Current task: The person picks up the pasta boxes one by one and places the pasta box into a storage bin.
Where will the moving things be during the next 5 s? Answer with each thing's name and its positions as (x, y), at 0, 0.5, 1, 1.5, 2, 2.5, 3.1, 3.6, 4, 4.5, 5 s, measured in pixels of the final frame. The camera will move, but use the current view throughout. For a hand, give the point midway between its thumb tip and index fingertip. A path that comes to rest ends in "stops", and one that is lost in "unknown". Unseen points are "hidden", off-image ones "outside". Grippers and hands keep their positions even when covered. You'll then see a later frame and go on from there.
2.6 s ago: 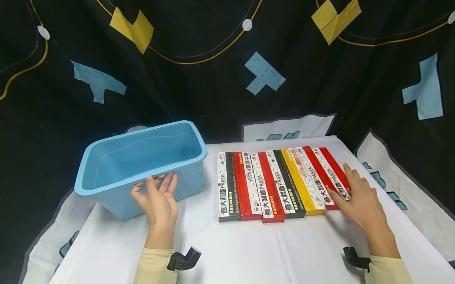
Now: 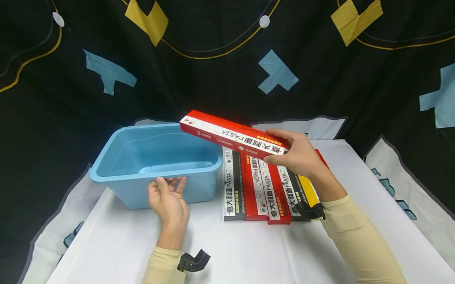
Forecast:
red and white pasta box: (235, 136) (189, 145) (178, 156) (179, 167) stops
red and white pasta box: (321, 159) (321, 159) (321, 159) (321, 159) (321, 159) (321, 159) (328, 177) (337, 178) (349, 177) (354, 164) (315, 137)
right hand: (259, 143) (211, 140) (188, 147) (188, 143) (228, 135) (298, 154) (329, 194) (347, 200) (364, 185) (374, 168) (343, 138)

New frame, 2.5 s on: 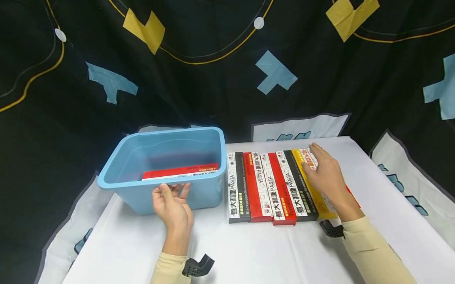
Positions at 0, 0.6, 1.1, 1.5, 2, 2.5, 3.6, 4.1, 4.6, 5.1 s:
red and white pasta box: (351, 196) (331, 176) (341, 177) (353, 175) (357, 162) (314, 136) (200, 163) (186, 169) (178, 175) hidden
right hand: (300, 154) (333, 193) (352, 198) (370, 183) (378, 165) (344, 136) (205, 151) (187, 164) (197, 162) (256, 155)

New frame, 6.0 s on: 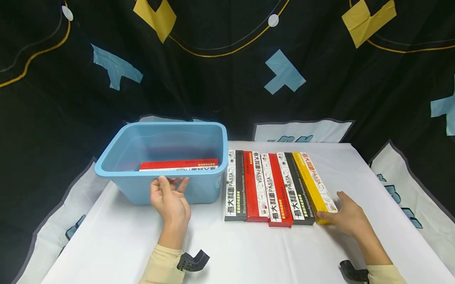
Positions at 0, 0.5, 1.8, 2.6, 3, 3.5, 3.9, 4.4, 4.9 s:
yellow and white pasta box: (314, 185) (321, 182) (322, 142) (223, 133) (189, 142) (171, 146) (163, 148) (160, 162) (160, 162)
right hand: (322, 202) (334, 204) (354, 148) (262, 127) (226, 131) (205, 135) (198, 139) (204, 132) (261, 141)

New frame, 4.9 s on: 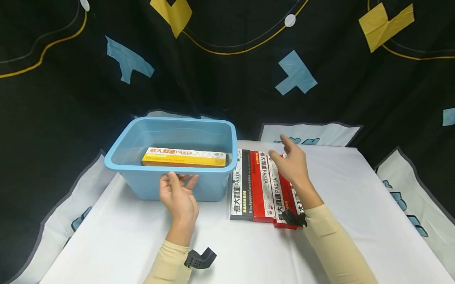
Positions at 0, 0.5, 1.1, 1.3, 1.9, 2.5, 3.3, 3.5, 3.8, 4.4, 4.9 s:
black and white pasta box: (299, 200) (299, 200) (313, 189) (317, 189) (333, 185) (335, 168) (248, 145) (223, 152) (207, 155) (189, 160) hidden
right hand: (270, 142) (297, 184) (316, 211) (320, 210) (341, 191) (352, 168) (270, 135) (242, 137) (212, 141) (197, 152) (248, 149)

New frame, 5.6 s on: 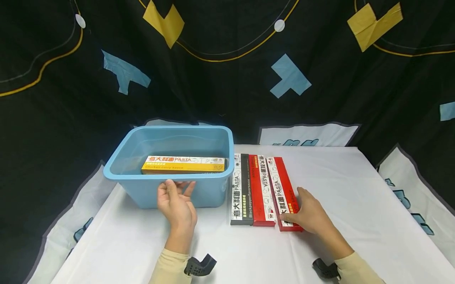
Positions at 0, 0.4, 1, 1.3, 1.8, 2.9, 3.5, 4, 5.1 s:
red and white pasta box: (284, 192) (292, 187) (312, 196) (321, 193) (327, 166) (208, 142) (186, 149) (183, 151) (183, 159)
right hand: (284, 201) (300, 210) (328, 208) (339, 195) (353, 164) (232, 129) (207, 138) (208, 139) (254, 199)

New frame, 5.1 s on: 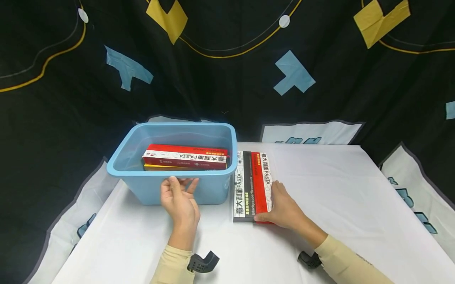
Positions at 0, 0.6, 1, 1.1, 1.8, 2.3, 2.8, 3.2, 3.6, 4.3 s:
red and white pasta box: (263, 185) (274, 180) (283, 177) (288, 175) (312, 168) (295, 135) (226, 144) (194, 158) (183, 163) (180, 169)
right hand: (256, 197) (283, 203) (296, 190) (303, 184) (337, 163) (330, 133) (261, 130) (216, 143) (208, 151) (246, 177)

